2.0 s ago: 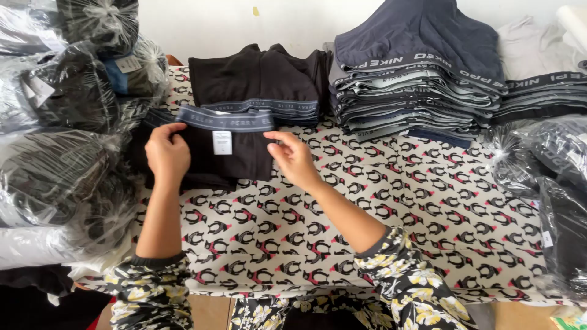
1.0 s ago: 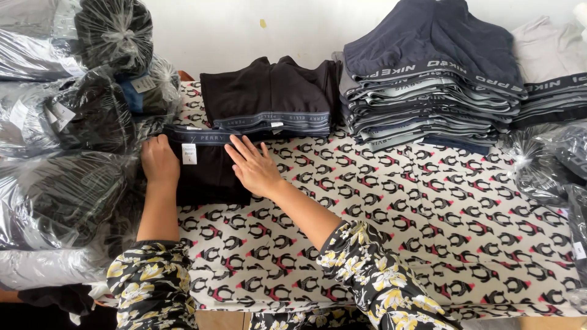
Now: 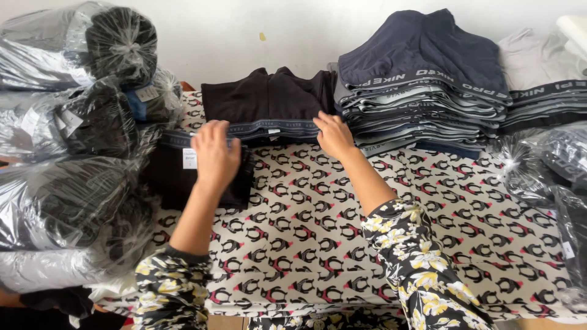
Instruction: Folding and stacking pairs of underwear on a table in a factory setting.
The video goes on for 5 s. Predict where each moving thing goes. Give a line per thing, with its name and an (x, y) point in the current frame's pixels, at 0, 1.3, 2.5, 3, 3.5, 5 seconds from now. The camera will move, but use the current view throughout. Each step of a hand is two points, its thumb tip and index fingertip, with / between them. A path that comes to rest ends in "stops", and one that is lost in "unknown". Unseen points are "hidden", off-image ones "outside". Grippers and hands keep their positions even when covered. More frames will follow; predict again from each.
black boxer briefs with blue waistband: (268, 101) (314, 119) (331, 204) stops
left hand: (236, 143)/(226, 124) (288, 155)/(290, 152) (311, 259)/(294, 247) (342, 239)/(343, 222) stops
right hand: (320, 134)/(313, 121) (397, 133)/(394, 133) (402, 242)/(400, 245) (382, 170)/(391, 164) (401, 164)/(409, 159) (335, 157)/(337, 158)

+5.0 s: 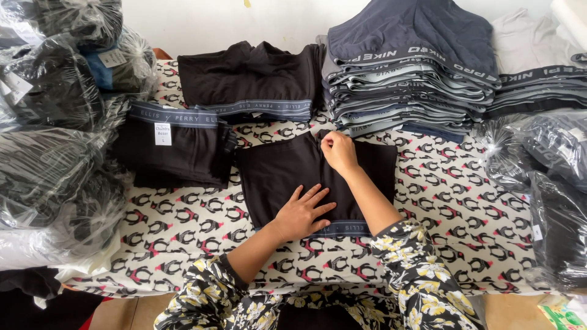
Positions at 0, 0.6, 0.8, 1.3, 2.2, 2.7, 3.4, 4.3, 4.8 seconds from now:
left hand: (330, 223)/(333, 206) (329, 218)/(330, 193) (315, 191)/(306, 171) (286, 161)/(265, 147) (314, 221)/(305, 189) (303, 228)/(298, 192) (291, 237)/(286, 193) (340, 237)/(348, 222) (344, 236)/(352, 221)
right hand: (323, 140)/(325, 141) (310, 148)/(322, 147) (308, 152)/(320, 154) (308, 168)/(316, 155) (318, 221)/(320, 183) (334, 232)/(330, 192) (354, 229)/(353, 188) (372, 178)/(369, 166) (388, 154)/(398, 152)

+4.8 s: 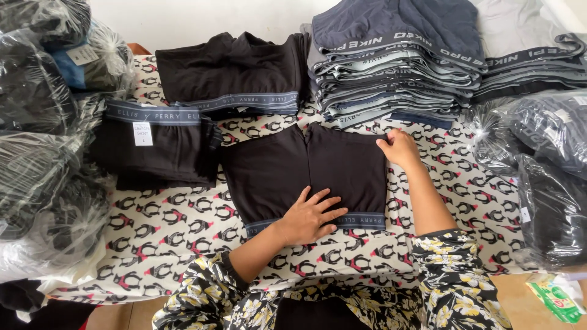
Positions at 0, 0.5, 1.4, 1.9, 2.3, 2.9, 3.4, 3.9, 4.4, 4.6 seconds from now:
black boxer briefs with blue waistband: (305, 180) (296, 180) (288, 179) stops
left hand: (336, 227)/(344, 211) (342, 238)/(347, 213) (338, 223)/(343, 216) (339, 224)/(342, 224) (338, 226)/(342, 224) (340, 227)/(339, 220) (339, 230)/(341, 218) (332, 226)/(326, 221) (286, 173)/(290, 161) (273, 165)/(274, 149)
right hand: (377, 142)/(387, 140) (344, 123)/(350, 118) (316, 138)/(319, 128) (307, 139)/(308, 128) (319, 134)/(316, 127) (311, 139)/(315, 127) (310, 164)/(313, 145) (308, 173)/(311, 156) (300, 191)/(306, 167) (300, 193)/(306, 168)

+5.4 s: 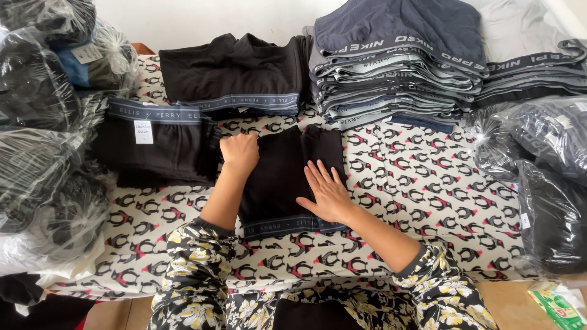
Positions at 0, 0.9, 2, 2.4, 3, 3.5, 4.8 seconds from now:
black boxer briefs with blue waistband: (289, 182) (307, 179) stops
left hand: (250, 146)/(251, 142) (281, 146)/(279, 135) (314, 170)/(308, 157) (319, 176)/(309, 158) (324, 186)/(308, 159) (323, 190)/(308, 159) (311, 212)/(306, 192)
right hand: (296, 200)/(305, 169) (306, 203)/(301, 169) (311, 230)/(302, 220) (318, 142)/(313, 137) (317, 140)/(319, 135) (310, 164)/(314, 151) (305, 195)/(313, 172)

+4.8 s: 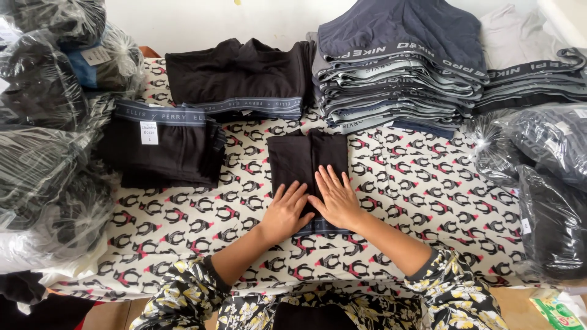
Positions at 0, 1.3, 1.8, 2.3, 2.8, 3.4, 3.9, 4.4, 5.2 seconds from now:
black boxer briefs with blue waistband: (309, 182) (310, 182) (311, 183) (310, 179) (311, 185) (312, 174) (312, 168) (311, 164) (311, 163)
left hand: (314, 215)/(308, 195) (293, 239)/(307, 221) (286, 229)/(297, 225) (288, 207)/(291, 213) (288, 211)/(279, 223) (281, 163)/(281, 167) (275, 150)/(275, 154) (277, 152)/(273, 149) (271, 153)/(271, 154)
right hand: (308, 198)/(316, 175) (317, 236)/(309, 201) (322, 240)/(327, 223) (332, 227)/(330, 224) (342, 217)/(334, 223) (334, 166)/(335, 150) (334, 158)/(340, 138) (337, 151)/(342, 137) (342, 146)/(348, 134)

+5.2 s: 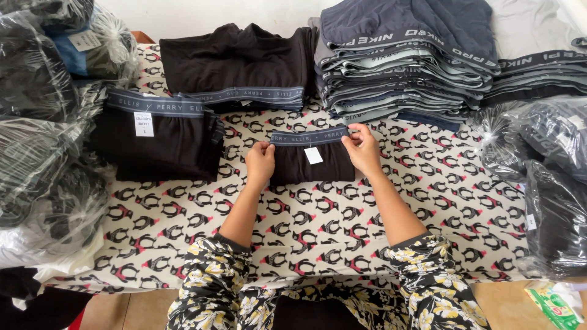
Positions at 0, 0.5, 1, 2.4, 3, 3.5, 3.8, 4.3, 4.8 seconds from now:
left hand: (270, 146)/(269, 147) (271, 143)/(271, 146) (269, 148)/(266, 149) (272, 140)/(267, 141) (291, 151)/(291, 150) (305, 163)/(293, 141) (305, 164)/(293, 141) (304, 165)/(293, 141) (300, 160)/(293, 142)
right hand: (343, 139)/(349, 127) (343, 140)/(350, 128) (342, 140)/(348, 129) (339, 133)/(347, 124) (325, 145)/(323, 136) (320, 150)/(325, 133) (320, 155)/(320, 136) (304, 164)/(310, 155) (317, 158)/(314, 151)

